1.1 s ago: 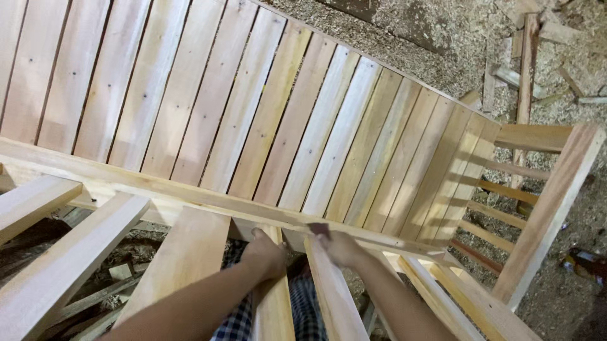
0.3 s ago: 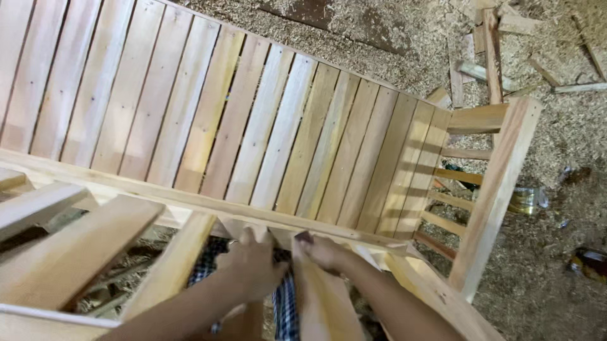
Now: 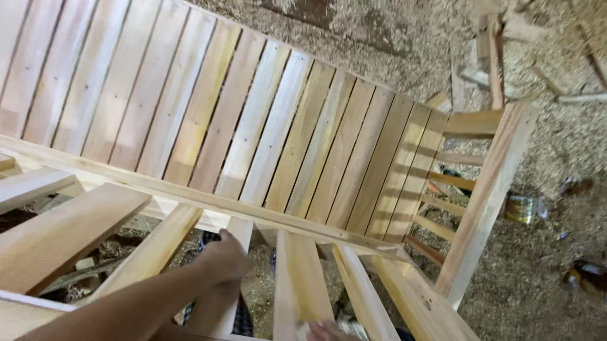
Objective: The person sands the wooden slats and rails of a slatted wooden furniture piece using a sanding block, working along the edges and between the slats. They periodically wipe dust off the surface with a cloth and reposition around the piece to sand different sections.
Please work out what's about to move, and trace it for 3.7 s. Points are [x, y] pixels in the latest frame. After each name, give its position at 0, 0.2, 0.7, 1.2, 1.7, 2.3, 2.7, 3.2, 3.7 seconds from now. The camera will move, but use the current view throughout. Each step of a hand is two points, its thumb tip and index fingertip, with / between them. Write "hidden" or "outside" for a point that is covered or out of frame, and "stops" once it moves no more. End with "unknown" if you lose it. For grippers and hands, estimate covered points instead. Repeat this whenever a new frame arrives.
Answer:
folded maroon sandpaper with pale backing: [327, 331] [276, 240] [292, 283] [281, 294] [289, 248] [287, 234] [328, 298] [315, 303] [303, 239]
left hand: [253, 261]/[225, 233] [241, 261]/[225, 239] [241, 264]/[225, 238] [246, 261]/[227, 235] [243, 254]/[215, 228] [241, 262]/[234, 237] [246, 257]/[231, 233] [246, 253]/[219, 224] [282, 235]/[253, 210]
right hand: [310, 311]/[302, 293] [279, 259]/[279, 249] [286, 308]/[268, 287] [277, 334]/[257, 310] [279, 265]/[269, 256] [286, 244]/[287, 237] [308, 302]/[299, 291] [316, 307]/[300, 297] [307, 230]/[308, 221]

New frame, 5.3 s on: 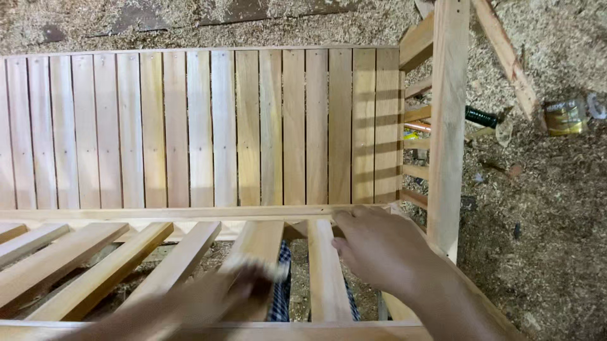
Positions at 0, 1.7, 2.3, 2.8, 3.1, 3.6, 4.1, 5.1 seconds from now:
folded maroon sandpaper with pale backing: [256, 268] [227, 276] [214, 308] [235, 272] [251, 238] [288, 239] [261, 232] [277, 222]
left hand: [242, 289]/[236, 291] [211, 292]/[215, 280] [209, 317]/[222, 295] [221, 282]/[221, 281] [251, 252]/[245, 251] [279, 243]/[278, 241] [258, 245]/[254, 236] [275, 228]/[269, 227]
right hand: [338, 244]/[342, 222] [358, 245]/[348, 234] [352, 247]/[341, 236] [350, 247]/[337, 234] [352, 254]/[342, 243] [358, 254]/[345, 243] [361, 248]/[349, 234] [361, 254]/[353, 244]

